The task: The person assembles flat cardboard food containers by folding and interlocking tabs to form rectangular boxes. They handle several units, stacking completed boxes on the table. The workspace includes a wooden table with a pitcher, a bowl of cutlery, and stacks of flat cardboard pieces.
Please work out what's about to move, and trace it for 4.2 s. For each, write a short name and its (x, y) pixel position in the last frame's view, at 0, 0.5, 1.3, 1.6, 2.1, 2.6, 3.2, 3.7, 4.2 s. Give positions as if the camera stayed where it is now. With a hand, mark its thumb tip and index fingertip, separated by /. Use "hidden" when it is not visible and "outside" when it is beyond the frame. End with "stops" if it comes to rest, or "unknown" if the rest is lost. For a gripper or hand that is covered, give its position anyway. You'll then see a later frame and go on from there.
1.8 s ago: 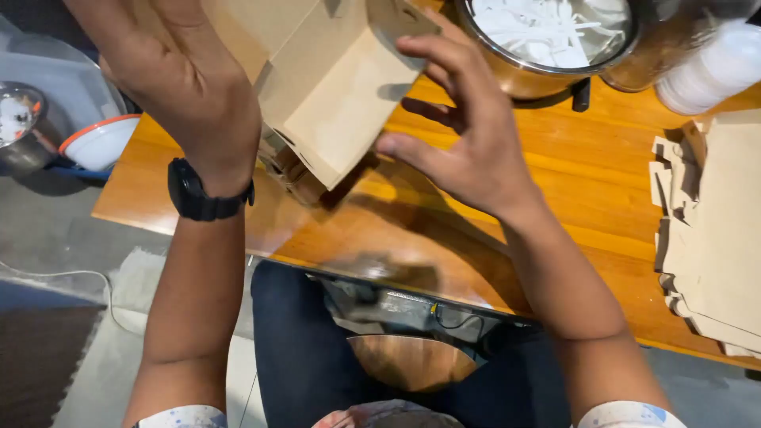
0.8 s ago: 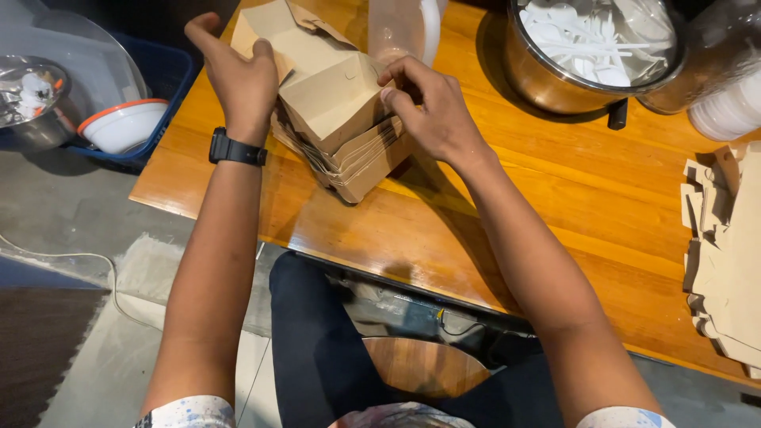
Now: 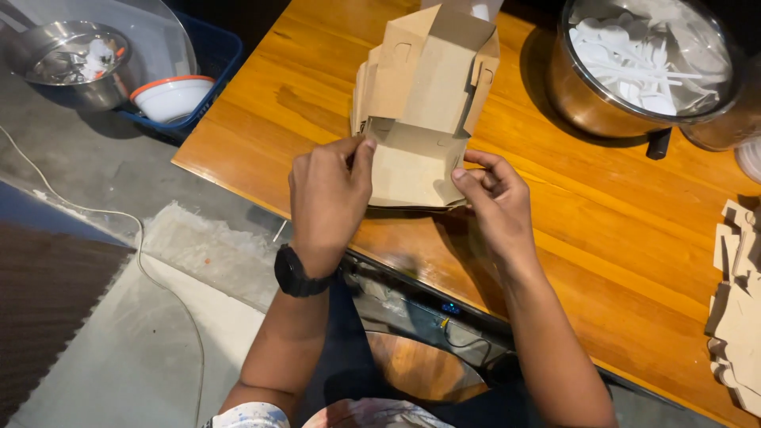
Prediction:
folded cardboard food box: (423, 117) (405, 97) (424, 107) (424, 108) (419, 106) (409, 101) (405, 109) (402, 102) (397, 105)
left hand: (366, 143)/(365, 142) (341, 123)/(347, 127) (349, 111)/(355, 116) (351, 113)/(356, 117) (359, 126)/(365, 131) (364, 147)/(361, 147) (343, 136)/(346, 140) (353, 154)/(357, 94) (344, 168)/(359, 127)
right hand: (454, 174)/(464, 156) (455, 153)/(461, 139) (450, 170)/(448, 166) (453, 173)/(448, 167) (458, 166)/(458, 155) (491, 158)/(494, 131) (466, 159)/(465, 136) (465, 168)/(469, 131) (467, 172)/(456, 143)

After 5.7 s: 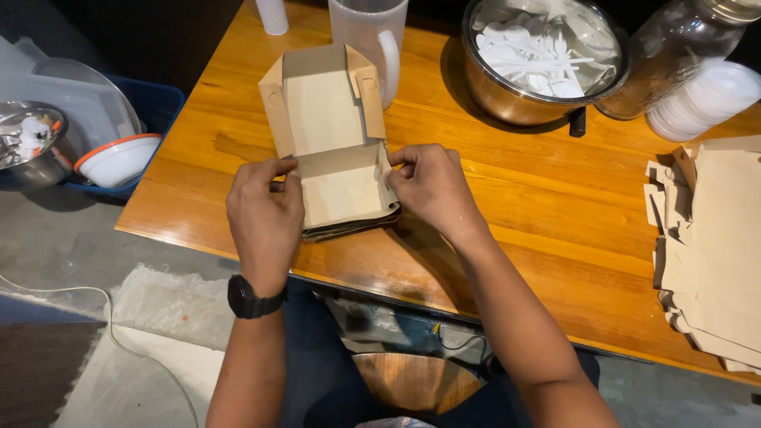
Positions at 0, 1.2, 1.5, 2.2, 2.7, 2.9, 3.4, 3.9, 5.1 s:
folded cardboard food box: (333, 143) (334, 150) (345, 177) (377, 193) (385, 204) (384, 214) (409, 237) (408, 238) (320, 143)
stack of nested cardboard boxes: (347, 220) (342, 183) (344, 196) (376, 190) (384, 195) (384, 201) (405, 227) (406, 235) (328, 164)
die-cut cardboard box blank: (717, 247) (717, 247) (717, 247) (717, 247) (717, 247) (717, 247) (717, 247) (717, 247) outside
left hand: (289, 176)/(292, 165) (280, 137)/(272, 133) (313, 152)/(253, 125) (355, 173)/(341, 154) (350, 186)/(344, 186) (358, 189)/(353, 154) (406, 209)/(393, 158) (389, 188)/(390, 177) (283, 137)/(268, 146)
right hand: (396, 177)/(388, 161) (385, 115)/(376, 122) (359, 132)/(362, 131) (438, 88)/(403, 127) (469, 142)/(439, 153) (460, 146)/(434, 159) (464, 117)/(444, 171) (446, 109)/(453, 179) (643, 223)/(699, 218)

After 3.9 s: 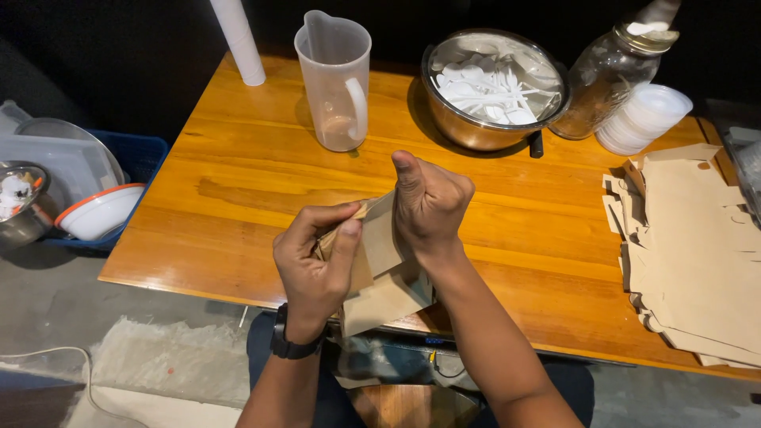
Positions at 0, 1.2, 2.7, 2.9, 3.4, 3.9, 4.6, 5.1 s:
folded cardboard food box: (378, 262) (298, 182) (341, 150) stops
stack of nested cardboard boxes: (375, 259) (305, 201) (353, 170) stops
die-cut cardboard box blank: (693, 247) (714, 253) (609, 52) (641, 42) (621, 73) (600, 84) (569, 144) (581, 133)
left hand: (356, 218)/(355, 208) (262, 179)/(249, 188) (607, 162)/(605, 25) (596, 149)/(628, 62) (625, 144)/(612, 54) (604, 110)/(614, 48) (582, 104)/(570, 112) (557, 83)/(549, 98)
right hand: (399, 146)/(415, 206) (601, 233)/(649, 224) (678, 67)/(615, 57) (720, 65)/(642, 22) (648, 74)/(635, 117) (616, 107)/(597, 70) (647, 94)/(635, 102) (605, 103)/(606, 117)

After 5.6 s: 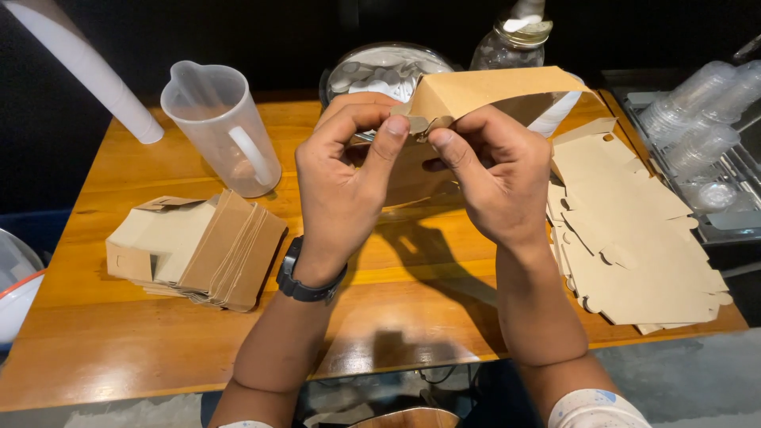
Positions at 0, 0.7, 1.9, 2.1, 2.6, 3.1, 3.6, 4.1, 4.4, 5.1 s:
die-cut cardboard box blank: (434, 137) (438, 130) (431, 136) (431, 137) (432, 136) (427, 161) (421, 161) (425, 161) (424, 167) (437, 140)
left hand: (400, 119)/(403, 124) (406, 120)/(413, 118) (395, 115)/(406, 111) (397, 115)/(407, 110) (404, 120)/(409, 115) (416, 141)/(414, 124) (427, 144)/(412, 128) (429, 143)/(417, 126) (424, 141)/(412, 129) (351, 101)/(360, 67)
right hand: (436, 133)/(444, 143) (422, 135)/(437, 143) (420, 134)/(429, 137) (416, 136)/(427, 137) (419, 136)/(418, 125) (429, 120)/(434, 138) (428, 128)/(436, 135) (428, 132)/(433, 125) (422, 132)/(429, 129) (537, 73)/(573, 20)

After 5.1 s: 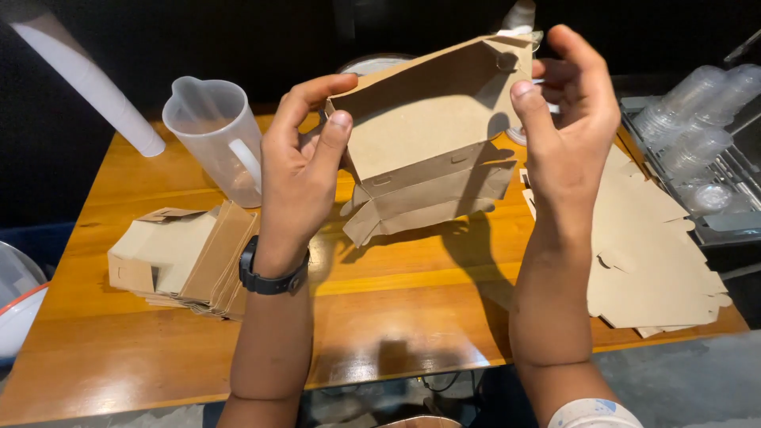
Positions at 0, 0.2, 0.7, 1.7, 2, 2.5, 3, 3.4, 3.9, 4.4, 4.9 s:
die-cut cardboard box blank: (428, 149) (432, 151) (398, 150) (387, 155) (377, 149) (358, 148) (364, 155) (366, 157) (374, 169) stops
left hand: (344, 113)/(352, 81) (341, 115)/(355, 79) (371, 115)/(393, 118) (406, 131)/(401, 138) (404, 135)/(394, 134) (398, 136)/(391, 127) (396, 142)/(395, 133) (404, 140)/(400, 138) (400, 134)/(393, 136) (412, 136)/(406, 129) (410, 142)/(412, 142)
right hand: (523, 82)/(554, 32) (521, 84)/(524, 51) (426, 128)/(438, 124) (425, 128)/(420, 129) (414, 137)/(419, 133) (428, 135)/(420, 121) (422, 134)/(419, 134) (415, 142)/(417, 151) (432, 126)/(417, 147) (425, 139)/(419, 146) (431, 142)/(431, 146)

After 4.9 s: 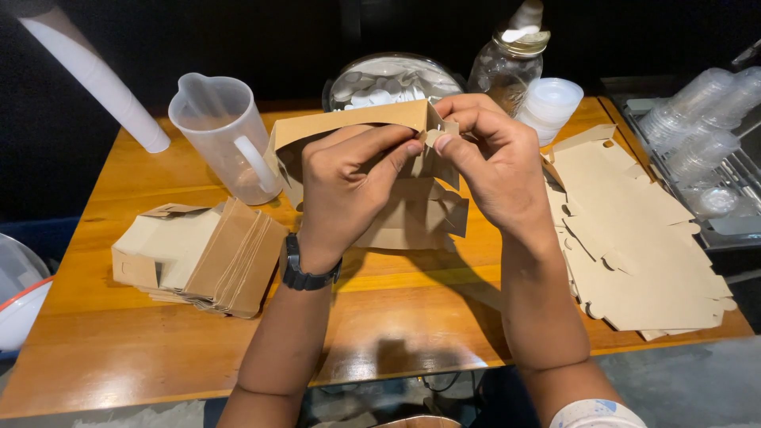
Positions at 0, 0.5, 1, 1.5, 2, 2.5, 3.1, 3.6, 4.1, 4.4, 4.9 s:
die-cut cardboard box blank: (386, 166) (389, 166) (393, 166) (399, 164) (393, 160) (396, 149) (434, 145) (426, 199) (421, 184) (427, 197) (433, 212)
left hand: (418, 140)/(419, 140) (407, 135)/(424, 135) (409, 137)/(412, 139) (409, 137)/(400, 131) (409, 142)/(400, 142) (409, 129)/(402, 144) (459, 218)/(477, 224) (412, 125)/(419, 118) (395, 121)/(403, 114) (431, 140)/(435, 131) (424, 158)/(415, 135)
right hand: (438, 141)/(438, 144) (438, 143)/(438, 144) (429, 146)/(432, 140) (430, 159)/(444, 135) (405, 167)/(435, 135) (429, 150)/(450, 117) (480, 106)/(494, 67) (437, 145)/(436, 102) (468, 134)/(440, 140) (447, 125)/(452, 150) (427, 124)/(430, 142)

